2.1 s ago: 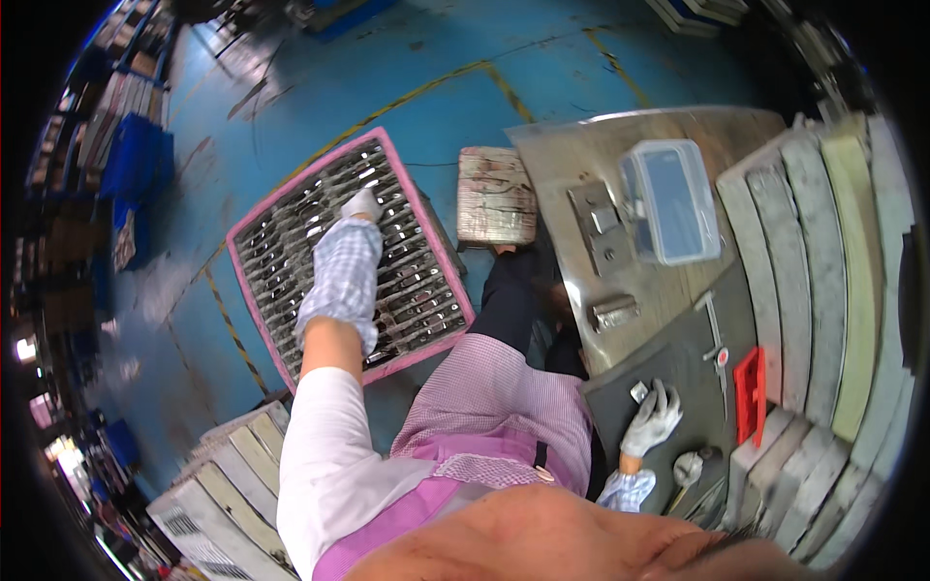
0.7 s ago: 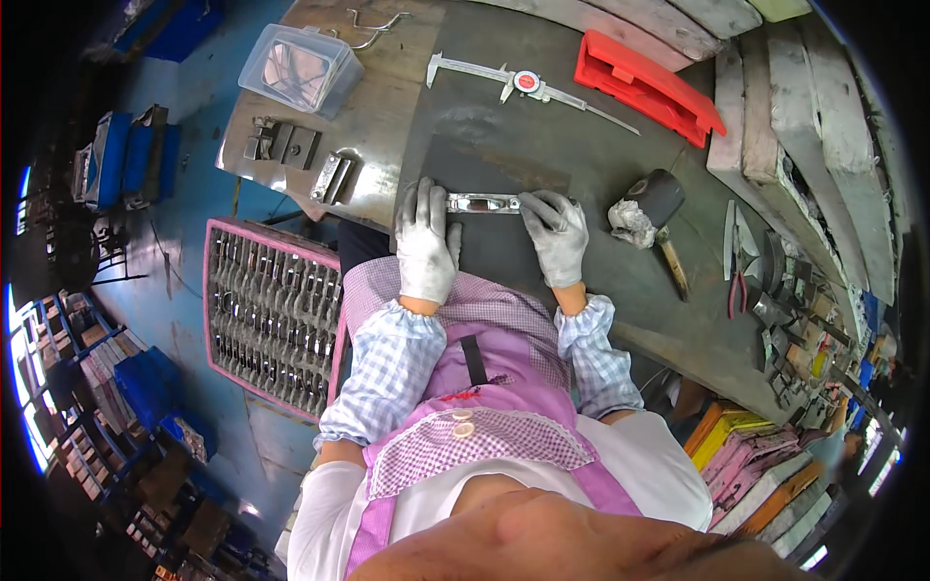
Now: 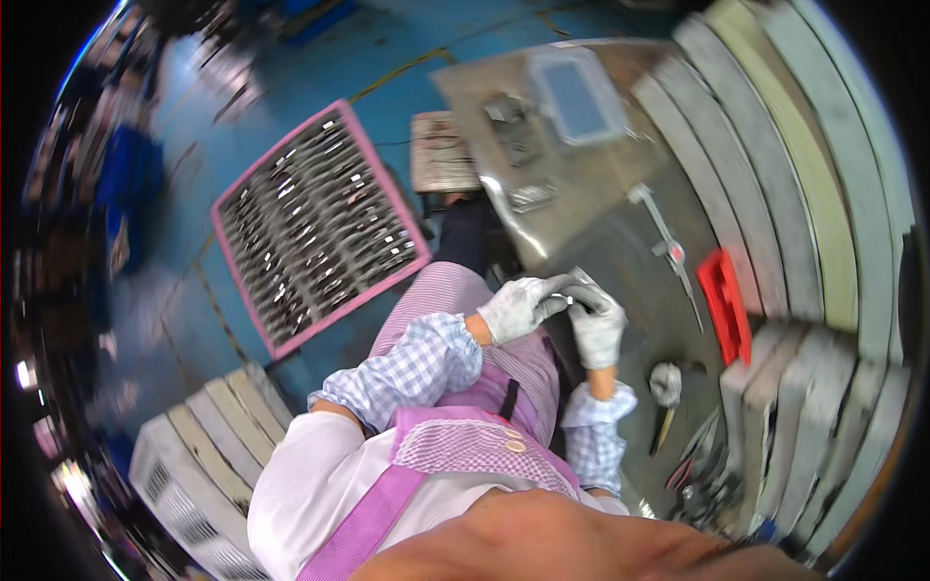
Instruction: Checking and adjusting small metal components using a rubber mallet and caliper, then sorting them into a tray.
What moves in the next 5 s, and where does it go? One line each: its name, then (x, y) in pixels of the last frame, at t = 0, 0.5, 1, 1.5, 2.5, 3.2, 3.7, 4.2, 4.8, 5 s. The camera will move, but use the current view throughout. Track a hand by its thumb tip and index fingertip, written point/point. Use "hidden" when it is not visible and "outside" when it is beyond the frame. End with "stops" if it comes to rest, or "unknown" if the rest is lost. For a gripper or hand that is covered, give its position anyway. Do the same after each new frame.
curved chrome handle: (564, 292) (339, 219) (325, 160) hidden hidden hidden hidden hidden hidden hidden
curved chrome handle: hidden hidden hidden (325, 171) (518, 295) (593, 300) (585, 293) (440, 247) (322, 150) (325, 145)
left hand: (555, 305)/(563, 277) (346, 217)/(346, 209) (341, 160)/(344, 155) (315, 179)/(320, 172) (507, 302)/(511, 287) (559, 303)/(573, 266) (557, 300)/(571, 262) (441, 255)/(453, 237) (334, 157)/(334, 151) (338, 157)/(333, 158)
right hand: (572, 300)/(566, 283) (634, 106)/(630, 104) (613, 89)/(614, 89) (640, 227)/(643, 219) (526, 302)/(528, 278) (608, 321)/(613, 310) (597, 324)/(609, 310) (589, 294)/(589, 280) (602, 291)/(606, 282) (602, 286)/(608, 279)

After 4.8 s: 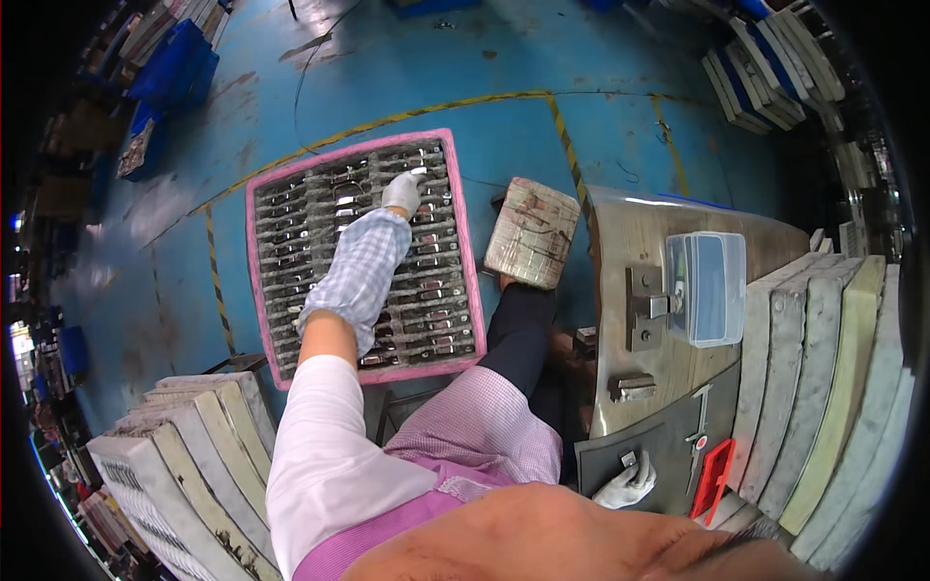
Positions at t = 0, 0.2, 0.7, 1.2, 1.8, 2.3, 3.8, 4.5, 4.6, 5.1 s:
curved chrome handle: hidden hidden (410, 184) (401, 172) (589, 470) (628, 464) (422, 239) (406, 154) hidden hidden
left hand: (426, 188)/(428, 179) (431, 191)/(424, 187) (420, 193)/(415, 193) (414, 172)/(415, 170) (574, 464)/(584, 456) (605, 466)/(627, 454) (436, 246)/(436, 235) (400, 165)/(407, 160) (404, 164)/(405, 159) (479, 261)/(478, 240)
right hand: (638, 465)/(643, 456) (641, 463)/(646, 455) (639, 461)/(644, 452) (630, 462)/(638, 452) (582, 482)/(588, 469) (631, 482)/(633, 473) (651, 471)/(654, 460) (648, 480)/(650, 471) (646, 481)/(648, 472) (646, 470)/(652, 462)

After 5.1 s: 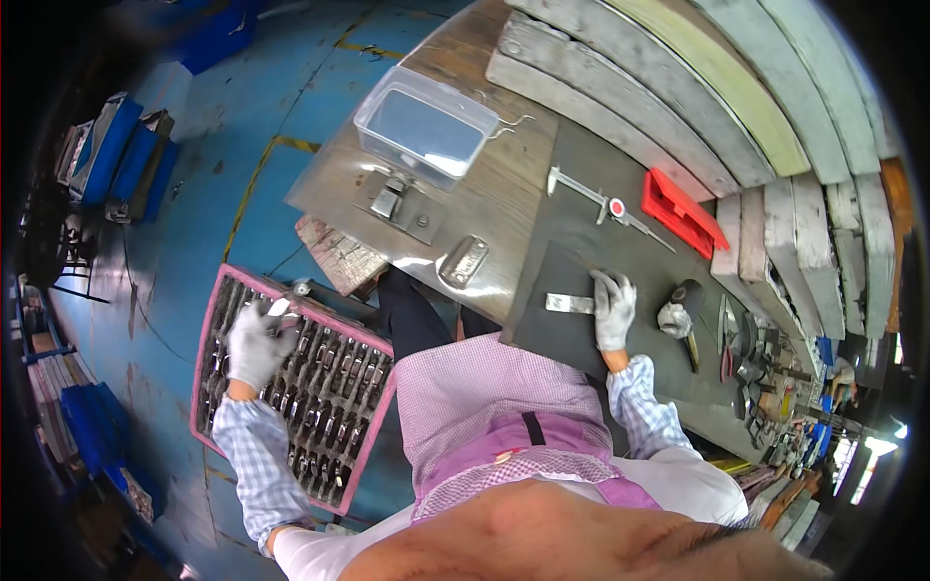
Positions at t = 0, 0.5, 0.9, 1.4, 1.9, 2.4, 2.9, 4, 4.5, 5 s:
curved chrome handle: (276, 309) (553, 269) (555, 308) (574, 307) (581, 308) (576, 349) (586, 349) (575, 310) (566, 308) (355, 354)
curved chrome handle: (289, 298) (562, 244) stops
left hand: (291, 328)/(276, 318) (546, 284)/(536, 268) (534, 339)/(527, 322) (551, 331)/(547, 294) (551, 330)/(549, 294) (578, 338)/(566, 334) (582, 340)/(564, 347) (554, 324)/(549, 291) (546, 325)/(541, 291) (364, 358)/(355, 345)
right hand: (597, 286)/(595, 274) (595, 295)/(592, 287) (580, 320)/(571, 309) (602, 313)/(602, 302) (610, 316)/(612, 300) (660, 323)/(662, 317) (698, 338)/(696, 327) (600, 318)/(603, 307) (590, 326)/(593, 306) (580, 293)/(578, 279)

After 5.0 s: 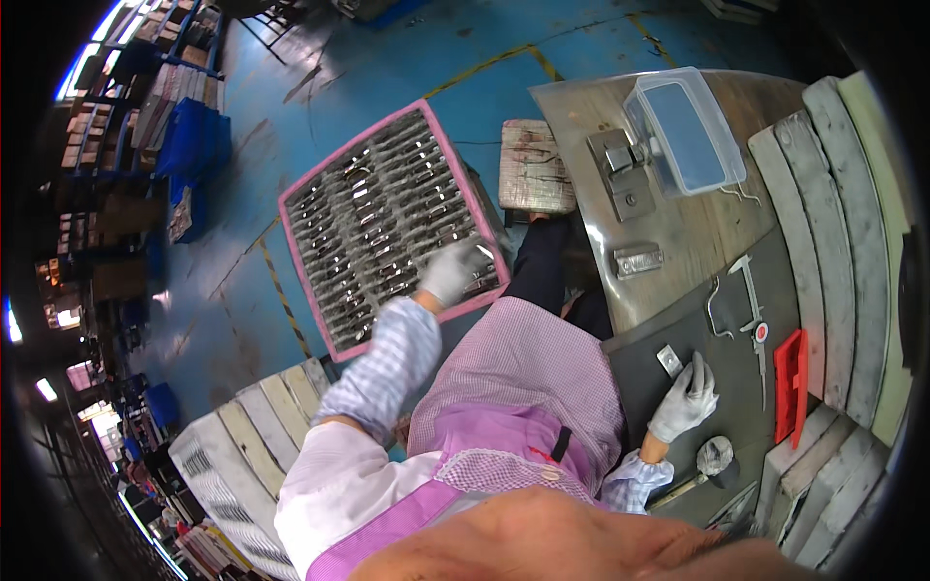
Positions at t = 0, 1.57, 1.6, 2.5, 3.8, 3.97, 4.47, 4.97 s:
curved chrome handle: (713, 311) (672, 367) (672, 367) (672, 373) (672, 377) (582, 296) (397, 130) hidden
left hand: (483, 259)/(484, 244) (642, 375)/(670, 348) (643, 374)/(669, 345) (642, 376)/(666, 346) (667, 395)/(678, 374) (570, 315)/(563, 295) (412, 129)/(407, 123) (419, 289)/(420, 274)
right hand: (686, 367)/(694, 354) (689, 393)/(694, 383) (687, 395)/(695, 386) (678, 409)/(701, 396) (680, 382)/(699, 363) (712, 385)/(726, 373) (705, 387)/(709, 380) (709, 387)/(713, 378)

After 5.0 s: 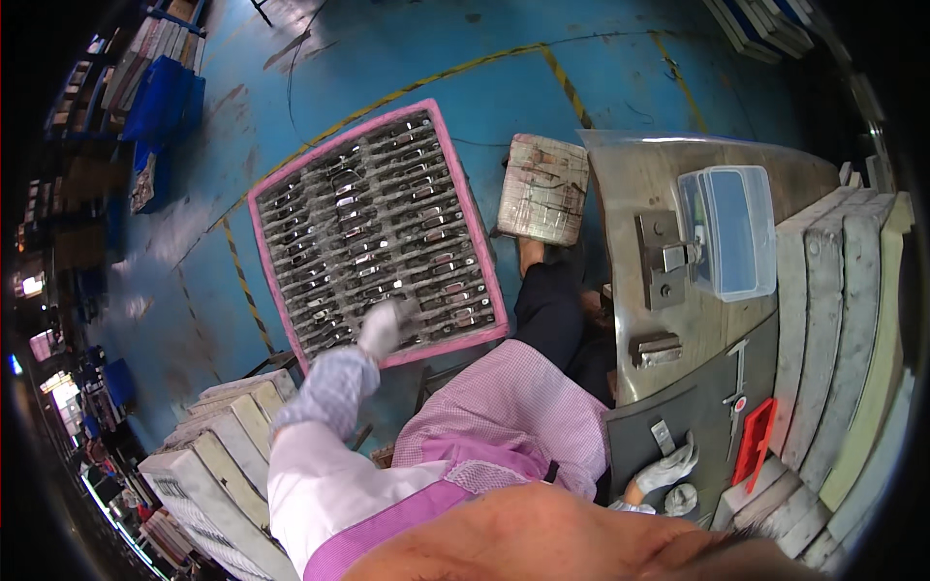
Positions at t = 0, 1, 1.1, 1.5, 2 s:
curved chrome handle: hidden (415, 317) (397, 324) (523, 397) (655, 432)
left hand: (409, 315)/(410, 297) (419, 326)/(409, 316) (400, 331)/(391, 318) (517, 406)/(514, 389) (620, 424)/(633, 410)
right hand: (687, 448)/(689, 436) (675, 477)/(685, 468) (663, 467)/(673, 458) (613, 474)/(628, 461) (667, 447)/(669, 437)

